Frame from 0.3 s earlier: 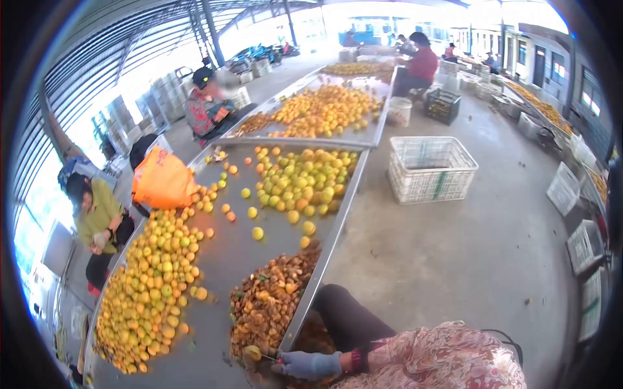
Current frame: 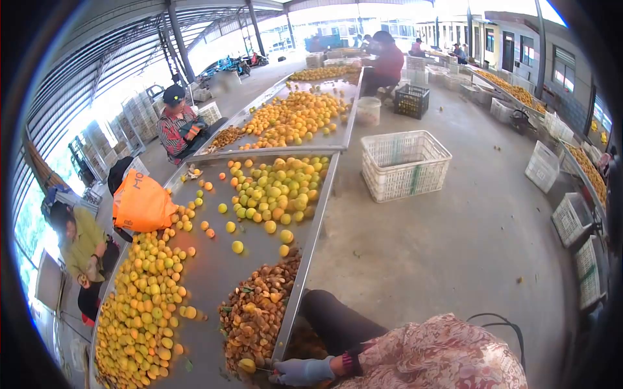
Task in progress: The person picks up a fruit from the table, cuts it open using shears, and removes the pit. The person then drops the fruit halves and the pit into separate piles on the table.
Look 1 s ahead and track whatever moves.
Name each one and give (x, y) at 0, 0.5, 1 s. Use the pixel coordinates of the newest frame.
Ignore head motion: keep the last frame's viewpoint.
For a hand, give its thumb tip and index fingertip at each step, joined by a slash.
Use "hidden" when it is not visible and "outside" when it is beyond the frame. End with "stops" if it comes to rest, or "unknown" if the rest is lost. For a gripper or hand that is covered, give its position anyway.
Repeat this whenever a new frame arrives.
left hand: (260, 370)/(252, 358) (236, 371)/(250, 358) (233, 369)/(254, 358)

